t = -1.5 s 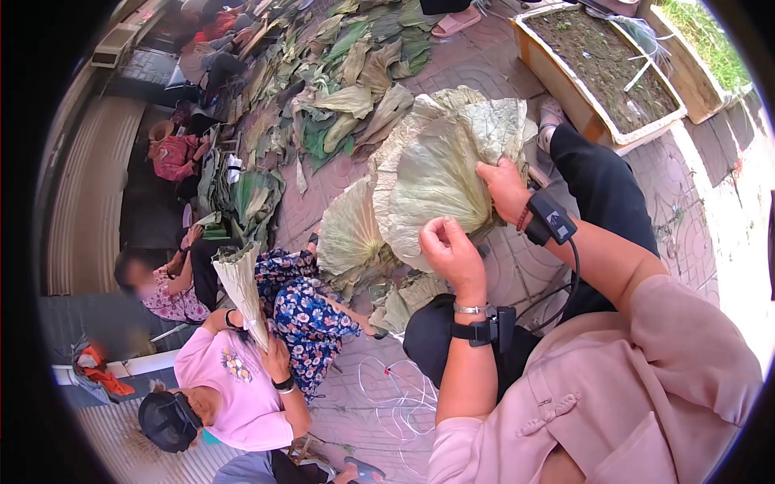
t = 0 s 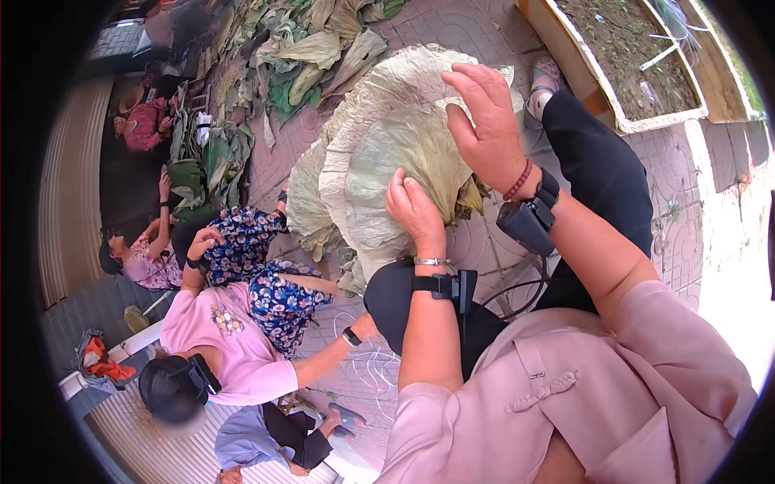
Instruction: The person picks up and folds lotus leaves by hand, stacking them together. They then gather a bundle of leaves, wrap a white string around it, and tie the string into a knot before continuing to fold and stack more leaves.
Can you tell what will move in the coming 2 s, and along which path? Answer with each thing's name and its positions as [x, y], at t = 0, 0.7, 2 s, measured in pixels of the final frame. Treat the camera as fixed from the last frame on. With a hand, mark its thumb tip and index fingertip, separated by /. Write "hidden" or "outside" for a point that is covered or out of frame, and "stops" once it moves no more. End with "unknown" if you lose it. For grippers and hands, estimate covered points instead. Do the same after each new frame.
left hand: [409, 181]/[399, 172] [451, 223]/[433, 203] [566, 281]/[563, 272]
right hand: [458, 105]/[454, 77] [487, 132]/[477, 124] [494, 172]/[487, 164]

